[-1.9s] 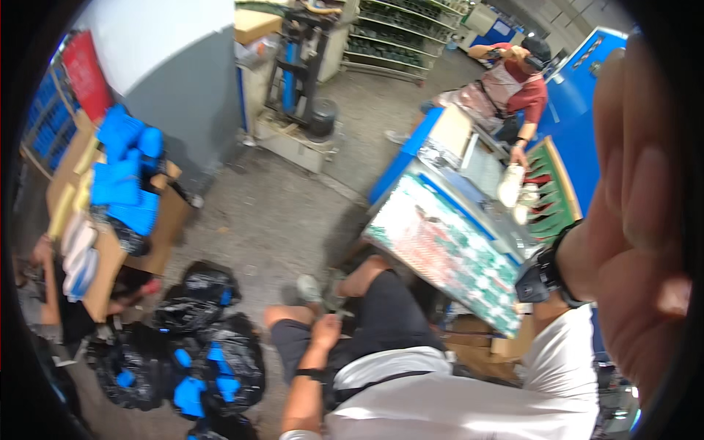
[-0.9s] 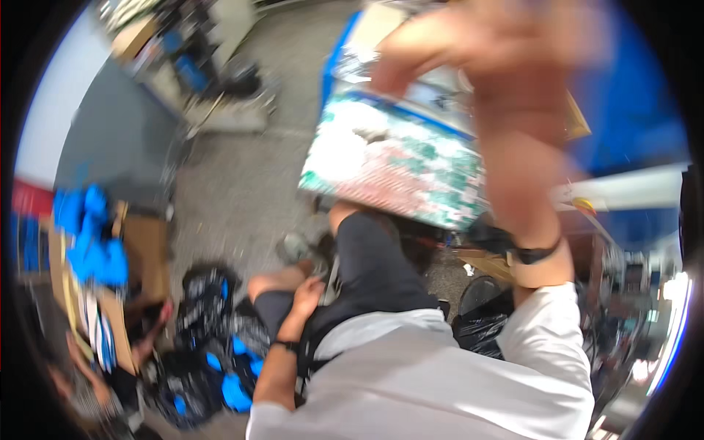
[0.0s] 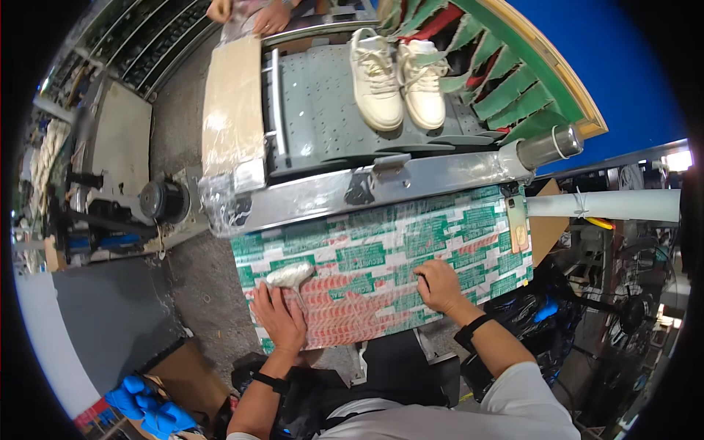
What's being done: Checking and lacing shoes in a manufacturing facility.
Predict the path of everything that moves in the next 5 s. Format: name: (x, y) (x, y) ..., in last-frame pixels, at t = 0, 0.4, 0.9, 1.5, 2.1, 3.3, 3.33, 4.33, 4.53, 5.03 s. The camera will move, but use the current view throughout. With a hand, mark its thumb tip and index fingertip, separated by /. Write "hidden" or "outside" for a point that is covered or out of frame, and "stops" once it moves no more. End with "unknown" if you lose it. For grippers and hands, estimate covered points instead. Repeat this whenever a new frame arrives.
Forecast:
white sneaker: (375, 80) (375, 80) (375, 80) (375, 80) (362, 85) (383, 325) (382, 326) (382, 333) stops
left hand: (293, 304)/(275, 286) (291, 310)/(271, 292) (287, 315)/(272, 301) (371, 146)/(336, 116) (371, 65)/(358, 67) (375, 322)/(372, 316) (375, 324)/(372, 317) (380, 335)/(376, 328) (339, 325)/(338, 322) (295, 306)/(289, 311)
right hand: (420, 280)/(417, 271) (418, 282)/(416, 273) (424, 296)/(424, 286) (441, 303)/(442, 287) (435, 307)/(432, 289) (400, 335)/(400, 325) (397, 335)/(399, 326) (388, 334)/(389, 330) (401, 338)/(405, 335) (481, 300)/(484, 286)

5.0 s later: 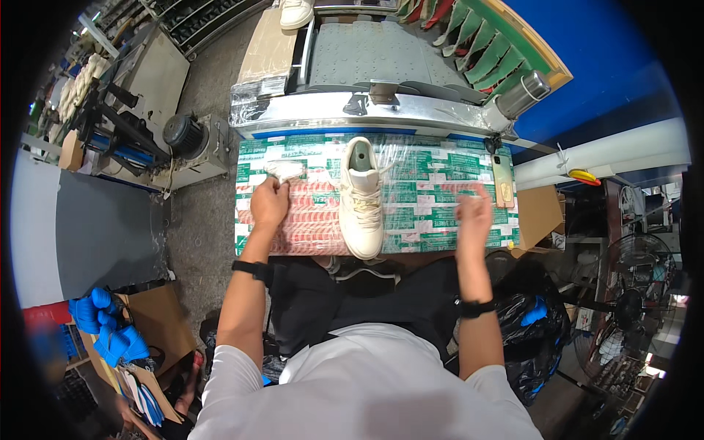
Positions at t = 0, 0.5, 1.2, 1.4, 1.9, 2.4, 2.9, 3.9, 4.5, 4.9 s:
white sneaker: (361, 199) (361, 199) (360, 194) (359, 199) (365, 194) (365, 194) (365, 192) (348, 182) (310, 70) (294, 28)
lace hook tool with white wrapped handle: (285, 172) (378, 265) (368, 230) (376, 236) (389, 224) (397, 236) (386, 247) (366, 222) (409, 200) (405, 203)
left hand: (287, 184)/(280, 189) (348, 253)/(349, 249) (366, 161)/(357, 136) (375, 176)/(370, 148) (379, 174)/(370, 141) (379, 170)/(370, 138) (378, 168)/(370, 136) (335, 166)/(313, 148) (289, 79)/(291, 50) (275, 32)/(280, 9)
right hand: (463, 196)/(466, 184) (363, 281)/(356, 245) (361, 236)/(372, 191) (356, 243)/(369, 200) (369, 235)/(389, 192) (383, 252)/(398, 207) (371, 254)/(388, 207) (352, 228)/(369, 192) (400, 201)/(410, 185) (398, 203)/(408, 189)

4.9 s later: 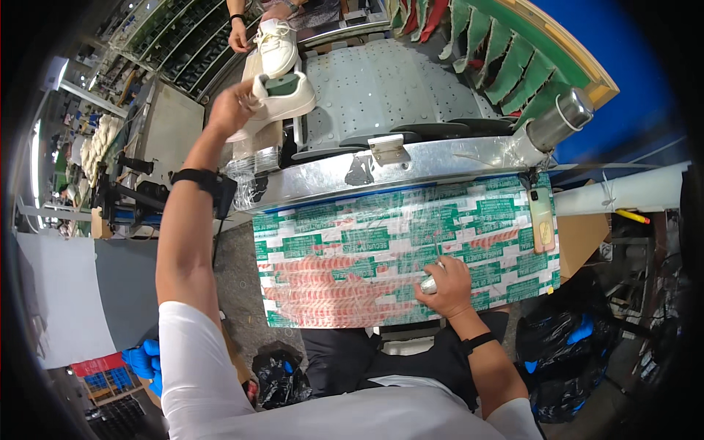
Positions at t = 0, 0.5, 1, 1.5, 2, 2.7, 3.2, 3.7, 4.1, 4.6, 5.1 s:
white sneaker: (275, 101) (256, 110) (256, 110) hidden hidden hidden hidden hidden hidden hidden hidden
lace hook tool with white wrapped handle: (429, 283) (435, 288) (433, 295) (440, 293) (439, 277) (439, 270) (444, 269) (442, 275) stops
stainless steel thermos: (559, 120) (559, 120) (559, 120) (559, 120) (559, 120) (559, 120) (559, 120) (559, 120) (555, 129) (573, 143) (574, 151)
left hand: (259, 105)/(257, 75) (298, 234)/(283, 207) (348, 298)/(329, 277) (353, 292)/(336, 270) (345, 286)/(329, 265) (342, 285)/(326, 264) unknown
right hand: (421, 285)/(430, 270) (424, 290)/(435, 277) (424, 294)/(433, 282) (430, 292)/(440, 280) (427, 282)/(452, 254) (429, 273)/(446, 251) (434, 274)/(451, 252) (452, 259)/(460, 242) (554, 135)/(576, 139) (570, 129)/(584, 127) (586, 149)/(593, 137)

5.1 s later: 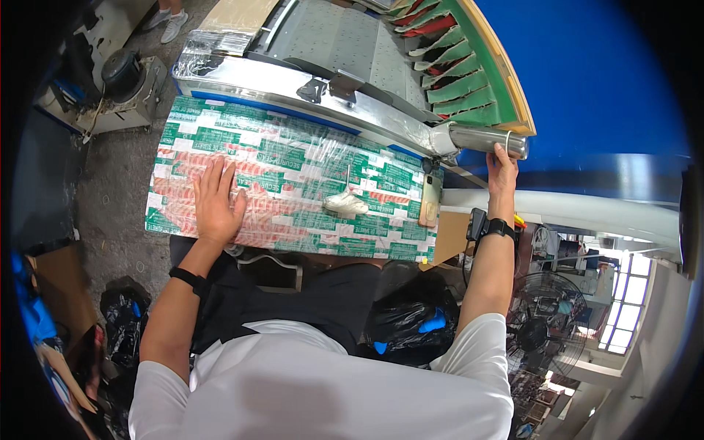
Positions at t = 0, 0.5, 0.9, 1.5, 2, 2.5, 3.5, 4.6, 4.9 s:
stainless steel thermos: (488, 141) (481, 122) stops
right hand: (498, 144)/(504, 141) (463, 134)/(470, 137) (381, 181)/(400, 166) (340, 209)/(365, 187) stops

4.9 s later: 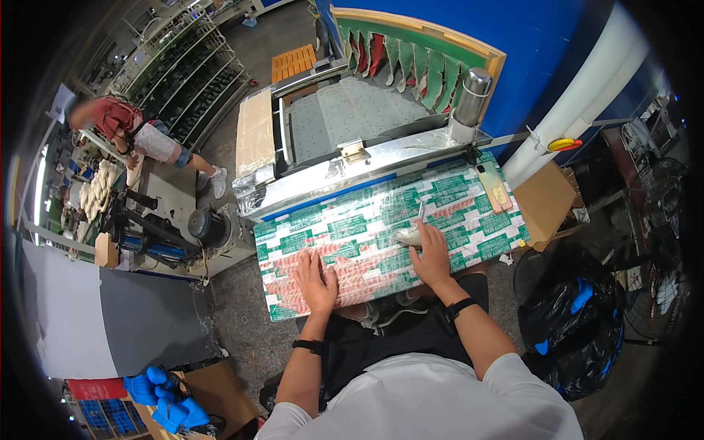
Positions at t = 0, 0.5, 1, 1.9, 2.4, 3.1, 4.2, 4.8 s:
white sneaker: hidden hidden hidden (358, 179) (342, 262) (337, 266) (330, 270) (330, 269)
lace hook tool with white wrapped handle: (409, 236) (415, 238) (415, 238) (415, 238) (415, 238) (415, 238) (381, 285) (355, 278)
left hand: (330, 270)/(316, 253) (324, 264)/(315, 248) (314, 249)/(300, 232) (308, 262)/(295, 245) (333, 268)/(324, 252) (331, 272)/(332, 269) (266, 232)/(249, 223) (335, 245)/(326, 223)
right hand: (412, 248)/(419, 221) (420, 221)/(422, 199) (407, 79)/(419, 71) (363, 181)/(372, 172) (352, 270)/(361, 251) (380, 255)/(371, 245) (366, 280)/(356, 267) (338, 297)/(339, 267)

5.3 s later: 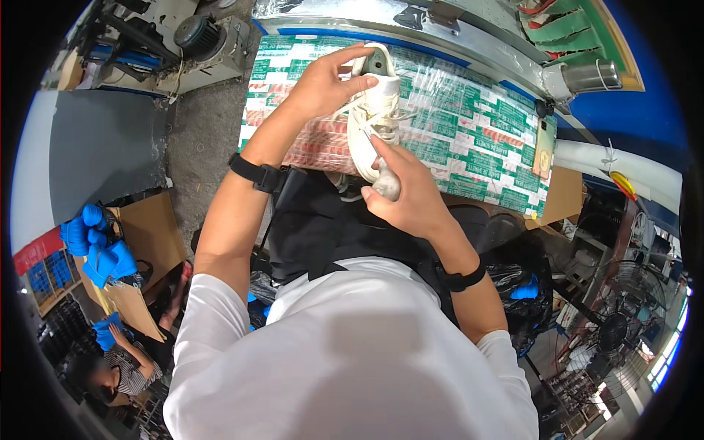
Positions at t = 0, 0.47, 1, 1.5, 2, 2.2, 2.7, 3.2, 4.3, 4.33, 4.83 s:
white sneaker: (374, 113) (374, 109) (369, 117) (374, 114) (368, 112) (371, 115) (372, 111) (369, 111) (360, 89) (364, 87) outside
lace hook tool with white wrapped handle: (386, 181) (375, 153) (411, 153) (443, 166) (428, 192) (427, 182) (407, 158) (383, 159) (369, 159) (371, 158) (468, 141)
left hand: (380, 82)/(376, 53) (379, 82)/(378, 55) (388, 91)/(377, 56) (387, 84)/(379, 53) (382, 81)/(372, 52) (386, 84)/(375, 53) (382, 79)/(371, 47) (384, 86)/(377, 52) (366, 102)/(324, 68) (369, 103)/(331, 65) outside
right hand: (371, 194)/(374, 141) (358, 158)/(371, 110) (390, 160)/(411, 111) (420, 172)/(443, 125) (411, 195)/(428, 139) (406, 193)/(420, 140) (392, 170)/(409, 118) (366, 168)/(377, 115) (350, 165)/(373, 117) (352, 164)/(374, 116) (456, 140)/(473, 119)

